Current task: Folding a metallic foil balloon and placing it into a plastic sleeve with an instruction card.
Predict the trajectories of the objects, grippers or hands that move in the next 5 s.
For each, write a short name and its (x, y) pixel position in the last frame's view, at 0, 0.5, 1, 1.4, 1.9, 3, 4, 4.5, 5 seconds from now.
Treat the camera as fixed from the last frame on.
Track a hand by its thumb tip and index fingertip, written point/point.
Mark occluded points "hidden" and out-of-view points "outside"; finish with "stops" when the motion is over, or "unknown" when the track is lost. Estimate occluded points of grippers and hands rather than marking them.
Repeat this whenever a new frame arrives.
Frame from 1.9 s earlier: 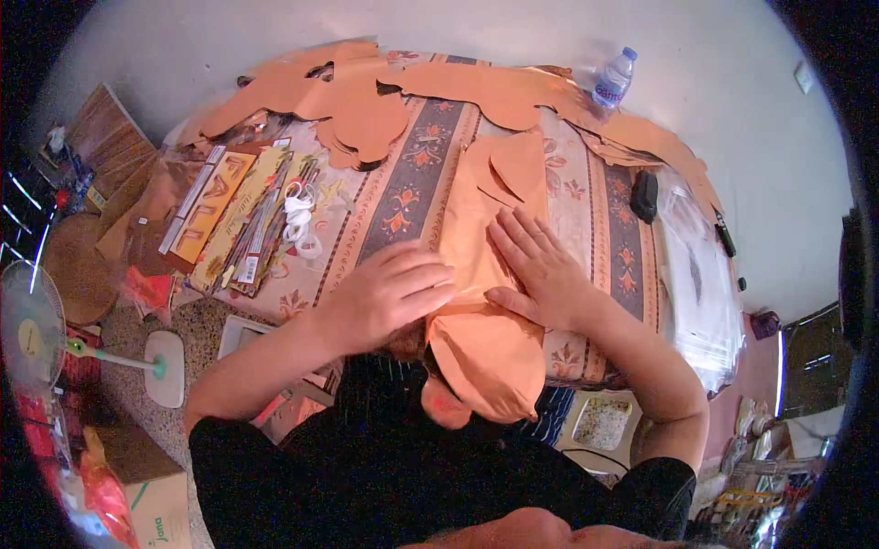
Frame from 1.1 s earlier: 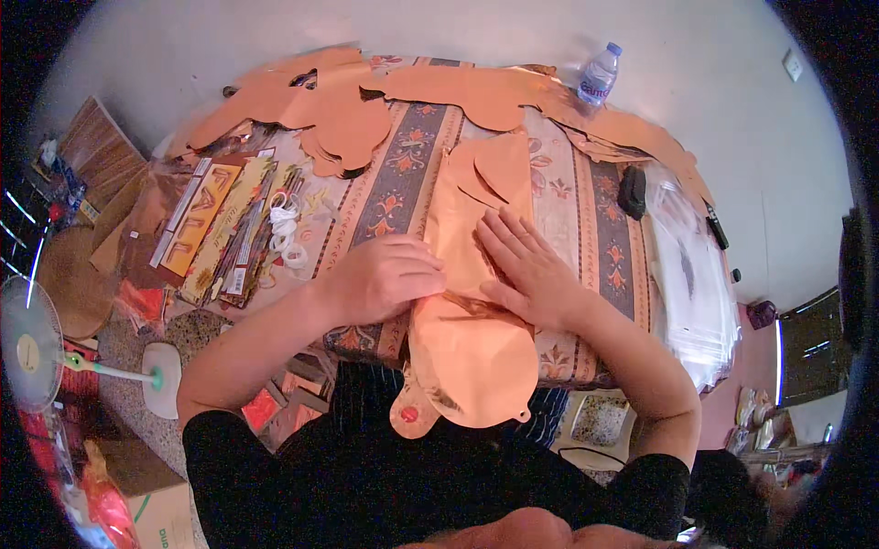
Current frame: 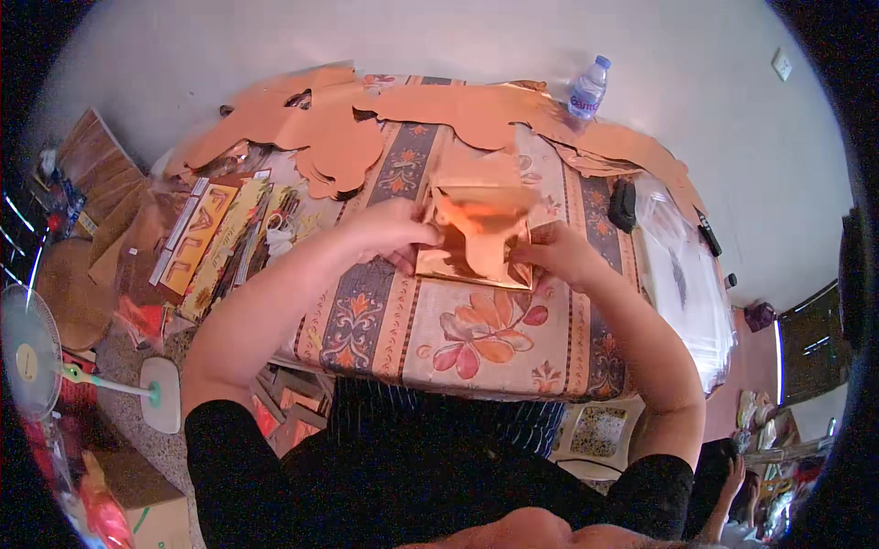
left hand: (440, 240)/(439, 239) (434, 276)/(444, 249) (436, 291)/(446, 271) (433, 294)/(449, 270) (400, 248)/(409, 236) (402, 272)/(412, 256) (443, 233)/(436, 196) (425, 248)/(426, 199) (424, 242)/(420, 206)
right hand: (512, 250)/(513, 256) (514, 252)/(514, 261) (529, 240)/(542, 230) (482, 281)/(490, 223) stops

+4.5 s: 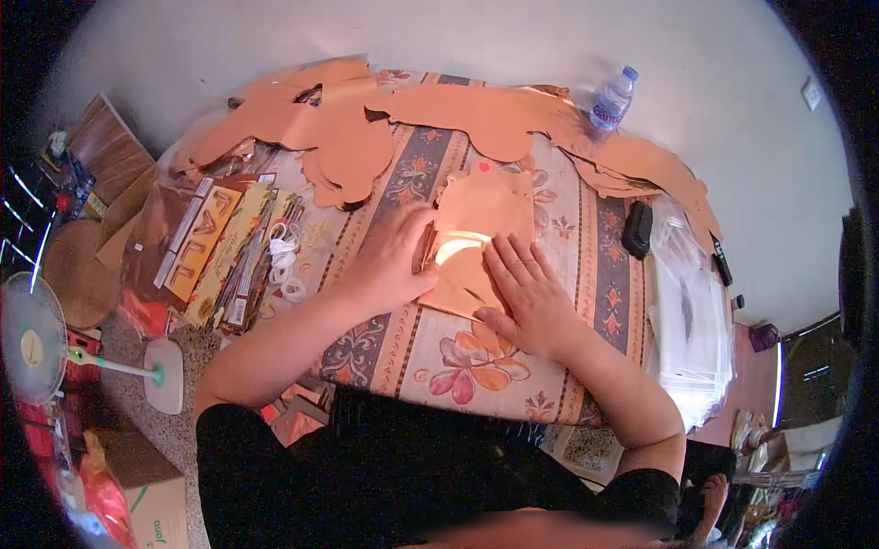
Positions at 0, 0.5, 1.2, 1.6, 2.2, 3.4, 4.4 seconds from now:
left hand: (431, 264)/(434, 214) (430, 256)/(428, 218) (435, 250)/(435, 192) (434, 257)/(435, 192) unknown
right hand: (483, 310)/(494, 244) (482, 306)/(497, 243) (481, 307)/(495, 242) (536, 260)/(541, 223) (530, 262)/(534, 225) unknown

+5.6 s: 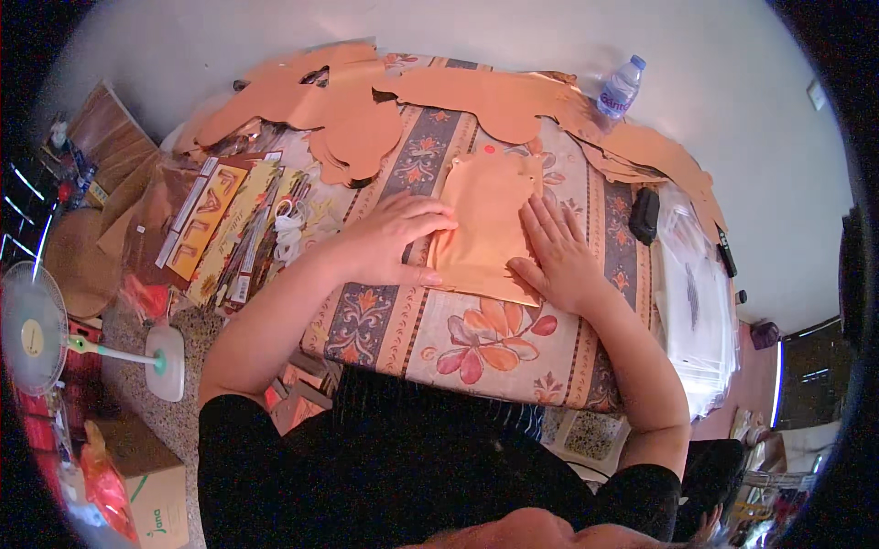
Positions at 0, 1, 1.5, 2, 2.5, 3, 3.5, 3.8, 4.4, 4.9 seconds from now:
copper foil balloon: (488, 226) (486, 221) (486, 219) (480, 226) (473, 234) (481, 255) (488, 274) (488, 280) (478, 282) (472, 283)
left hand: (434, 279)/(452, 223) (459, 182)/(443, 171) (464, 179)/(453, 185) (445, 196)/(441, 200) (435, 200)/(429, 206) (433, 218)/(430, 210) (444, 286)/(464, 248) (442, 302)/(466, 260) (444, 307)/(462, 268) (441, 312)/(458, 269)
right hand: (515, 259)/(530, 204) (512, 259)/(529, 205) (511, 262)/(531, 207) (539, 196)/(538, 178) (512, 220)/(513, 222) (521, 231)/(520, 221) (532, 247)/(521, 228) (541, 254)/(529, 234) (495, 279)/(497, 227) (488, 287)/(495, 230)

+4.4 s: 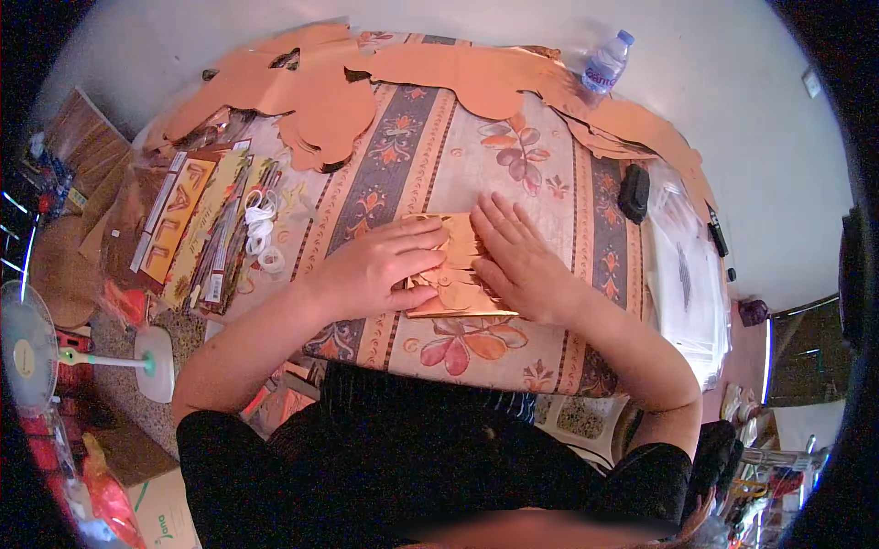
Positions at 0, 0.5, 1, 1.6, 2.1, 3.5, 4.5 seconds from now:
copper foil balloon: (460, 265) (454, 267) (465, 266) (452, 267) (454, 267) (444, 343) (461, 205)
left hand: (425, 293)/(442, 251) (423, 298)/(439, 252) (418, 302)/(439, 253) (420, 306)/(436, 252) (384, 235)/(406, 208) (408, 360)/(424, 335) (423, 230)/(435, 212)
right hand: (478, 262)/(479, 207) (471, 270)/(476, 210) (552, 193)/(533, 171) (474, 271)/(480, 209) (474, 272)/(479, 212) (462, 349)/(463, 281) (487, 227)/(477, 205)

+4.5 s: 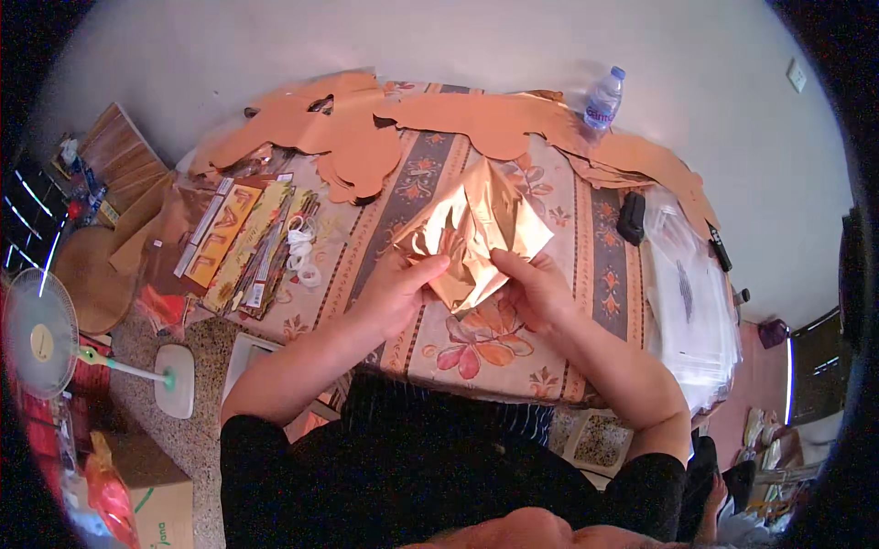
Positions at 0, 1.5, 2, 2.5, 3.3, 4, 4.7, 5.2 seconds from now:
copper foil balloon: (474, 233) (488, 236) (487, 236) (485, 236) (489, 237) (510, 213) stops
FALL instruction card with grey back: (222, 235) (214, 233) (240, 201) (226, 221) (242, 192) (231, 153) (461, 284) (461, 284)
left hand: (442, 254)/(452, 241) (264, 200)/(258, 175) (243, 184)/(245, 188) (284, 170)/(277, 180) (269, 218)/(258, 217) (199, 168)/(201, 163) (382, 249)/(381, 245) (293, 229)/(297, 227)
right hand: (497, 251)/(488, 234) (514, 257)/(506, 240) (512, 257)/(504, 242) (509, 255)/(501, 239) (511, 260)/(503, 239) (542, 240)/(536, 225) (539, 235)/(531, 216) (537, 236)/(531, 219)

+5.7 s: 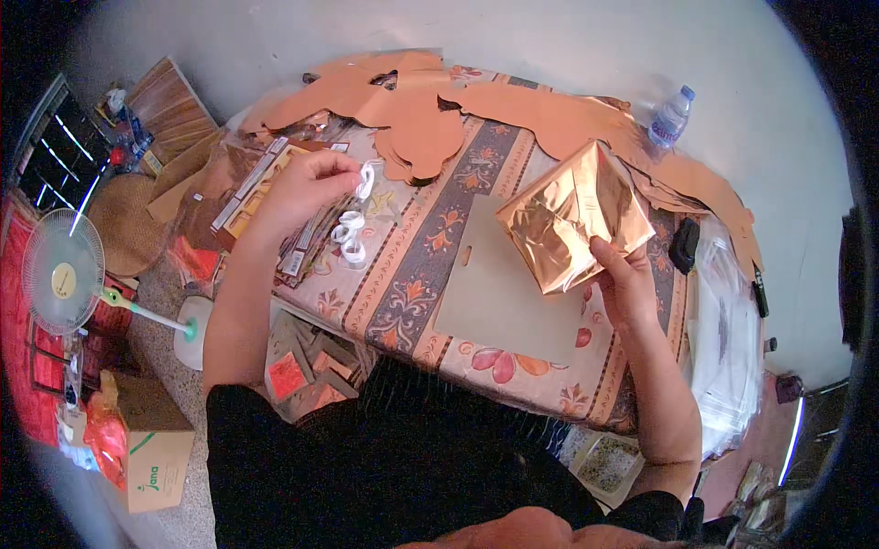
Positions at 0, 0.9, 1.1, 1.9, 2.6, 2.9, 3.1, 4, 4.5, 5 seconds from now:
copper foil balloon: (575, 217) (559, 258) (537, 281) (546, 288) (544, 292) (543, 292) (543, 292) (569, 294) (592, 294) (590, 292)
FALL instruction card with grey back: (508, 281) (501, 275) (504, 277) (533, 285) (533, 285) (533, 285) (533, 285) (533, 285) (586, 287) (584, 286)
left hand: (357, 182)/(358, 183) (458, 268)/(462, 254) (462, 285)/(468, 266) (511, 317)/(529, 274) (508, 324)/(528, 276) (506, 325)/(523, 274) (512, 315)/(523, 261) (528, 324)/(560, 267) (563, 322)/(594, 263) (550, 325)/(580, 250)
right hand: (597, 243)/(593, 223) (591, 270)/(584, 257) (567, 278)/(567, 278) (568, 288)/(578, 291) (544, 308)/(573, 248) (545, 306)/(578, 245) (544, 305)/(578, 244) (631, 263)/(620, 238) (591, 293)/(608, 250) unknown

